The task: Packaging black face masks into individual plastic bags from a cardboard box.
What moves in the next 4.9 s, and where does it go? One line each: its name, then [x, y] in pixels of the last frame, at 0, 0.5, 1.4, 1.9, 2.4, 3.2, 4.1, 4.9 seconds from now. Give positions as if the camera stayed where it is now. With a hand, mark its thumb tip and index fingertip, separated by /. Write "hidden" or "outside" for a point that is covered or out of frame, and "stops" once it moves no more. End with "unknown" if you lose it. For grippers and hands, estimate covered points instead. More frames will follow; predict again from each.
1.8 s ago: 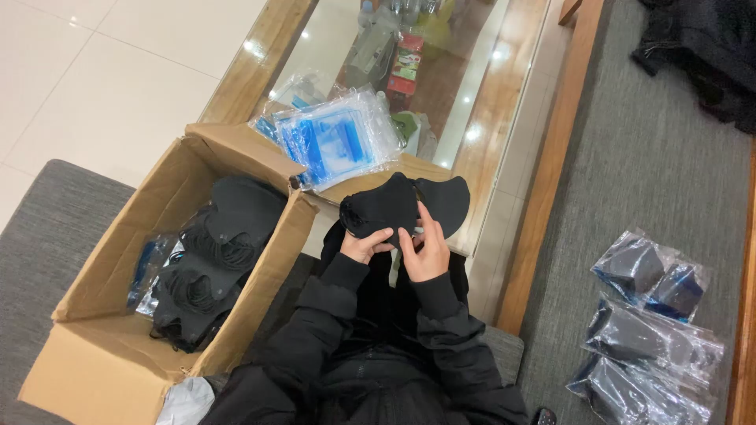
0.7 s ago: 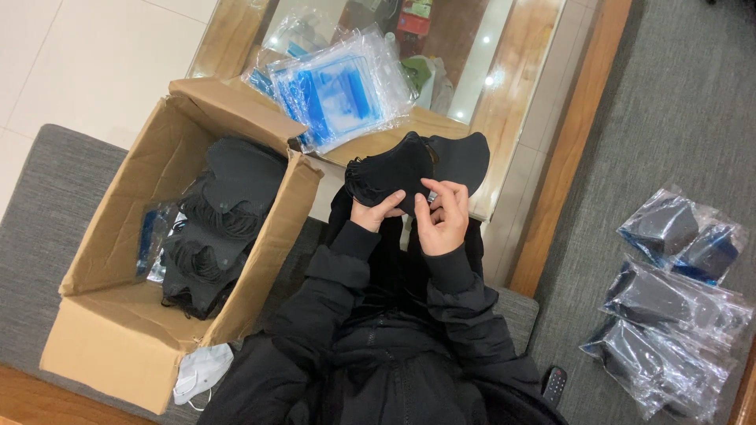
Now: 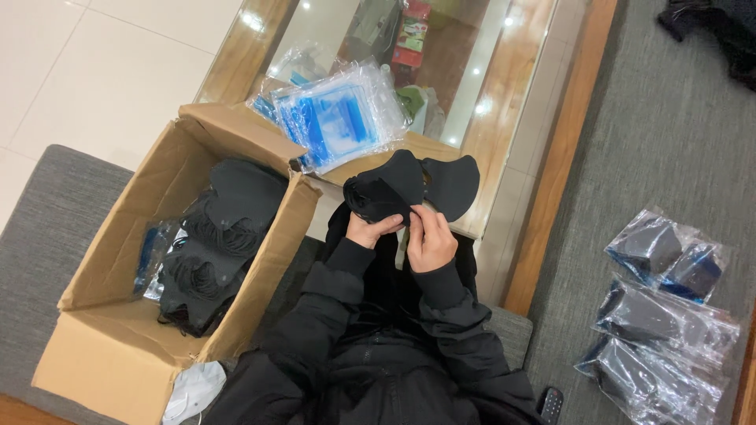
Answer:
stack of black face masks: [383, 189] [381, 186] [377, 189] [376, 206] [399, 206] [394, 197] [387, 204] [374, 198]
black face mask: [390, 189] [415, 199] [455, 182] [445, 177] [457, 176] [457, 176] [457, 176] hidden
black face mask: hidden hidden hidden hidden hidden hidden [401, 197] [454, 178]
left hand: [404, 216]/[395, 197] [400, 214]/[390, 197] [393, 209]/[376, 187] [391, 234]/[369, 210] [414, 227]/[404, 211] [419, 215]/[396, 200] [422, 225]/[402, 204] [397, 215]/[370, 203]
right hand: [416, 214]/[412, 209] [433, 212]/[440, 205] [461, 199]/[480, 185] [453, 193]/[464, 179] [463, 193]/[460, 186] [424, 211]/[445, 178] [429, 215]/[428, 206] [459, 199]/[464, 195]

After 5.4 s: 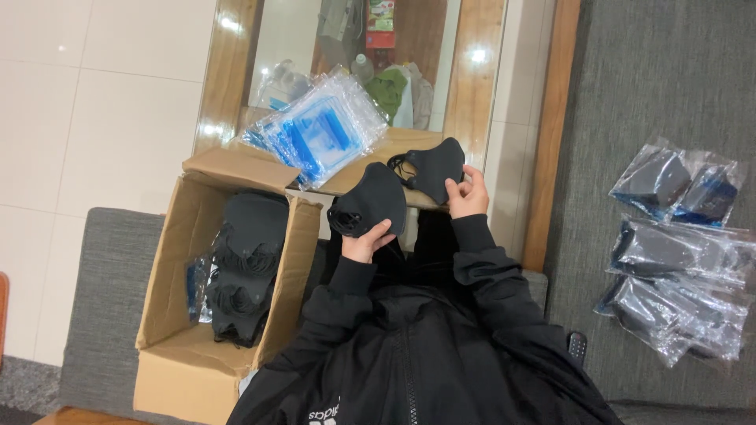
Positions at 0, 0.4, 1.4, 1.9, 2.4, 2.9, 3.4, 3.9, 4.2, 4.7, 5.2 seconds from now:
stack of black face masks: [370, 202] [372, 202] [388, 203] [376, 190] [375, 190] [376, 192] [374, 194] [377, 197] [352, 195] [363, 195] [371, 196]
black face mask: hidden hidden hidden hidden hidden hidden [375, 193] [381, 197] [427, 165] [433, 167] [433, 171]
left hand: [393, 220]/[370, 205] [397, 222]/[371, 207] [409, 222]/[385, 206] [397, 205]/[380, 195] [398, 206]/[381, 195] [398, 208]/[381, 197] [403, 208]/[385, 198] [402, 215]/[389, 202] [372, 205]/[363, 205] [386, 209]/[372, 203] [394, 213]/[372, 204]
right hand: [450, 182]/[463, 169] [446, 182]/[458, 165] [413, 206]/[422, 180] [417, 204]/[421, 180] [412, 214]/[418, 182] [412, 214]/[417, 183] [402, 215]/[399, 205] [414, 210]/[407, 206] [443, 183]/[445, 184] [452, 183]/[463, 176] [448, 185]/[459, 170]

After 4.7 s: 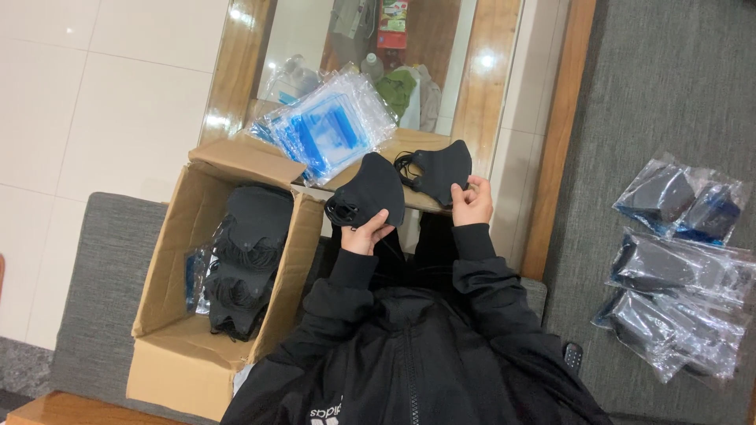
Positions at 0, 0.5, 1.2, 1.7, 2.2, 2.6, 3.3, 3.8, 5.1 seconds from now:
stack of black face masks: [367, 194] [376, 195] [389, 198] [384, 196] [382, 196] [377, 198] [372, 196] [356, 196] [378, 197]
black face mask: hidden hidden hidden hidden [388, 196] [383, 199] [379, 210] [438, 168] [439, 169]
left hand: [390, 209]/[376, 203] [398, 213]/[376, 203] [411, 219]/[398, 206] [406, 208]/[393, 199] [406, 209]/[394, 201] [406, 210]/[390, 199] [394, 216]/[378, 204] [378, 211]/[361, 205] [400, 218]/[379, 203]
right hand: [457, 186]/[468, 180] [453, 188]/[465, 174] [417, 205]/[428, 181] [414, 209]/[424, 176] [413, 212]/[413, 204] [410, 215]/[409, 208] [419, 212]/[411, 204] [453, 185]/[456, 182] [448, 186]/[462, 167]

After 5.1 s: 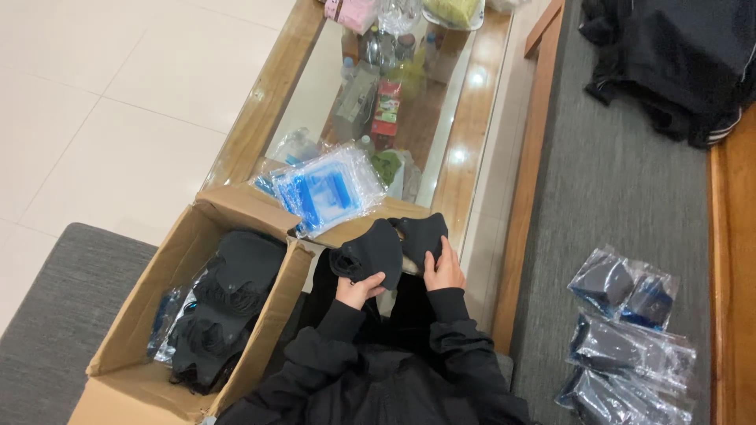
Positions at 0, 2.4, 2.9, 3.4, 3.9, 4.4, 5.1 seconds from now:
stack of black face masks: [369, 254] [382, 257] [380, 255] [380, 253] [378, 246] [374, 247] [353, 248]
black face mask: hidden hidden hidden hidden hidden [384, 240] [427, 232]
left hand: [387, 274]/[368, 260] [396, 271]/[382, 259] [393, 270]/[378, 256] [394, 268]/[384, 253] [397, 261]/[382, 249] [395, 263]/[382, 253] [374, 258]/[356, 257]

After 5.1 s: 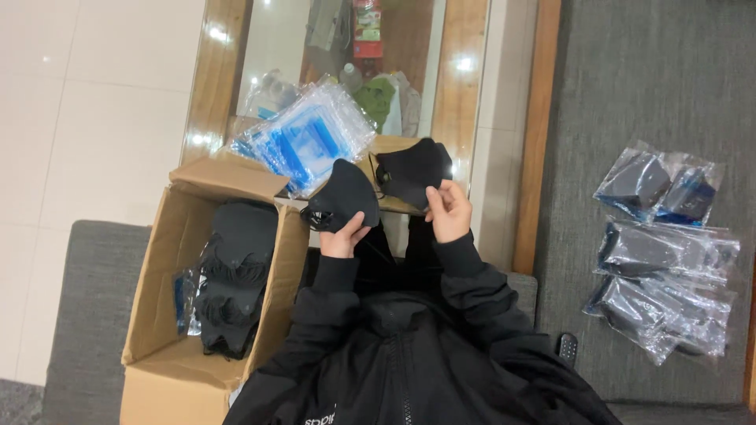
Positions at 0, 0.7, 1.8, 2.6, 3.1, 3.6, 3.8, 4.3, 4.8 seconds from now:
stack of black face masks: [343, 199] [351, 199] [363, 205] [365, 198] [358, 197] [360, 200] [359, 200] [341, 203] [350, 205]
black face mask: hidden hidden hidden hidden [353, 202] [356, 205] [346, 219] [417, 169] [420, 172]
left hand: [365, 207]/[350, 208] [373, 213]/[357, 208] [381, 220]/[376, 215] [384, 215]/[374, 209] [384, 215]/[373, 204] [390, 223]/[377, 207] [384, 223]/[369, 207] [363, 222]/[348, 212] [371, 221]/[357, 211]
right hand: [432, 189]/[432, 187] [438, 185]/[457, 171] [406, 191]/[405, 166] [391, 215]/[391, 194] [385, 221]/[382, 215] [395, 214]/[391, 208] [391, 214]/[386, 210] [431, 186]/[431, 185] [440, 188]/[445, 180]

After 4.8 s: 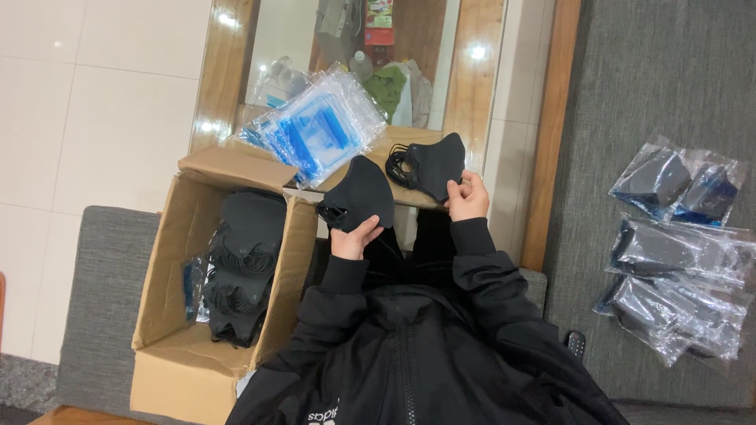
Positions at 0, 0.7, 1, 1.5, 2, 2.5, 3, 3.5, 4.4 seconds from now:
stack of black face masks: [358, 197] [364, 197] [377, 197] [382, 200] [381, 196] [378, 194] [377, 196] [378, 191] [360, 198]
black face mask: hidden hidden hidden hidden hidden [383, 193] [381, 195] [372, 214] [431, 164]
left hand: [379, 215]/[365, 204] [387, 214]/[375, 206] [397, 217]/[387, 209] [399, 217]/[391, 210] [397, 212]/[390, 208] [398, 212]/[390, 206] [405, 217]/[394, 207] [402, 221]/[391, 207] [383, 218]/[370, 210]
right hand: [451, 182]/[456, 174] [438, 186]/[452, 167] [433, 184]/[434, 170] [411, 205]/[421, 176] [404, 211]/[413, 179] [400, 216]/[399, 208] [406, 211]/[405, 204] [406, 215]/[395, 212] [446, 178]/[450, 173]

